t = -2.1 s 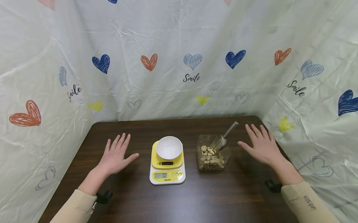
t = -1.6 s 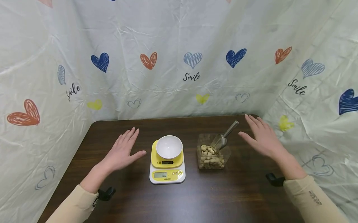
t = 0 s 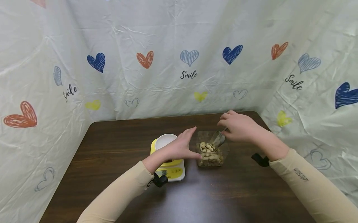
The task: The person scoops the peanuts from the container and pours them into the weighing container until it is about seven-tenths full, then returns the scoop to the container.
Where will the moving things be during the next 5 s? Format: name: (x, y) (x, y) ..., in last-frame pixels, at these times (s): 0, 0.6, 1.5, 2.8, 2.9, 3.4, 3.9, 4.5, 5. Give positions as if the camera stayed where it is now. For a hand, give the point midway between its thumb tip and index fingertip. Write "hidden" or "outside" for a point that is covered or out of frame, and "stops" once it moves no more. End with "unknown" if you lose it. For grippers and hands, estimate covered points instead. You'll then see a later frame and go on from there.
right hand: (226, 131) (228, 135) (226, 135) (226, 137) (226, 136) (223, 140) (225, 138) (228, 135) (228, 134)

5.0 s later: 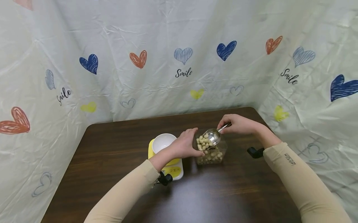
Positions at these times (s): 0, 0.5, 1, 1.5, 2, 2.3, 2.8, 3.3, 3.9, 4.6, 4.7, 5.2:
metal scoop: (214, 136) (214, 134) (214, 134) (214, 134) (214, 136) (214, 135) (215, 134) (216, 133) (217, 131) (211, 128) (209, 128) (196, 127)
first scoopful of peanuts: (203, 142) (204, 141) (204, 141) (205, 141) (205, 143) (205, 142) (206, 142) (207, 140) (207, 137) (200, 133) (199, 133) (188, 132)
left hand: (206, 141) (206, 141) (205, 141) (206, 141) (205, 140) (206, 141) (206, 141) (206, 141) (199, 135) (168, 142) (167, 144) (165, 146)
right hand: (224, 131) (224, 130) (224, 130) (223, 130) (223, 132) (223, 131) (225, 130) (226, 129) (228, 127) (222, 125) (221, 125) (209, 124)

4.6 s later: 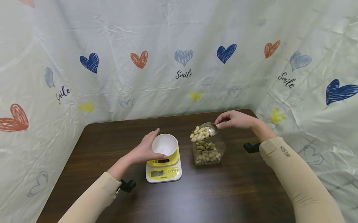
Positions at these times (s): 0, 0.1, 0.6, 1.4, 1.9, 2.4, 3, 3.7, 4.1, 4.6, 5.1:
metal scoop: (210, 129) (208, 129) (196, 128) (182, 132) (183, 131) (185, 129) (200, 124) (215, 124) (218, 129) (216, 133) (215, 132)
first scoopful of peanuts: (200, 134) (198, 134) (187, 133) (174, 139) (164, 147) stops
left hand: (168, 143) (166, 144) (164, 147) (165, 146) (165, 146) (164, 146) (163, 142) (177, 137) (192, 141) (204, 141) (204, 140)
right hand: (222, 126) (220, 126) (208, 125) (195, 128) (195, 126) (198, 125) (213, 121) (228, 120) (232, 124) (229, 129) (228, 129)

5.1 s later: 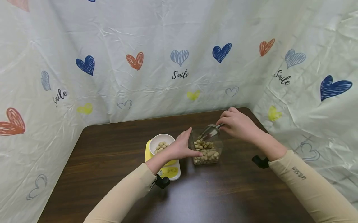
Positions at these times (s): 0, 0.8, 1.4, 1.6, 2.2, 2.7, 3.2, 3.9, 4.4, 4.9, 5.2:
metal scoop: (211, 131) (209, 134) (210, 134) (209, 135) (206, 141) (207, 139) (208, 136) (208, 137) (209, 135) (209, 133) (211, 133)
right hand: (224, 128) (218, 130) (220, 131) (219, 134) (215, 137) (216, 136) (218, 131) (218, 133) (219, 132) (220, 130) (221, 130)

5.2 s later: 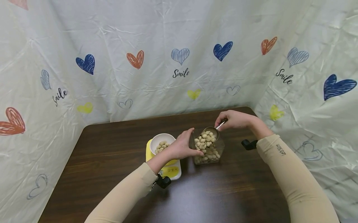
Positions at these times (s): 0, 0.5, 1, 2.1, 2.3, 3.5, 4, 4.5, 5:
metal scoop: (211, 133) (212, 132) (214, 130) (215, 127) (213, 127) (185, 130) (179, 131) stops
second scoopful of peanuts: (205, 140) (206, 139) (209, 134) (208, 131) (205, 131) (177, 133) (172, 135) (169, 137) (162, 147)
left hand: (203, 140) (204, 140) (203, 140) (199, 137) (189, 134) (160, 145) (162, 146) unknown
right hand: (222, 129) (223, 128) (225, 125) (227, 125) (225, 125) (198, 128) (193, 129) (192, 127) (193, 125)

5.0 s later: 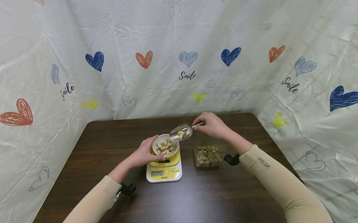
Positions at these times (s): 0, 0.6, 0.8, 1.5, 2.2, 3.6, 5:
metal scoop: (185, 131) (188, 129) (193, 128) (215, 128) (215, 137) (214, 142) (215, 140)
left hand: (166, 147) (166, 147) (165, 145) (187, 139) unknown
right hand: (198, 127) (202, 126) (206, 125) (229, 124) (228, 132) (223, 138) (226, 135)

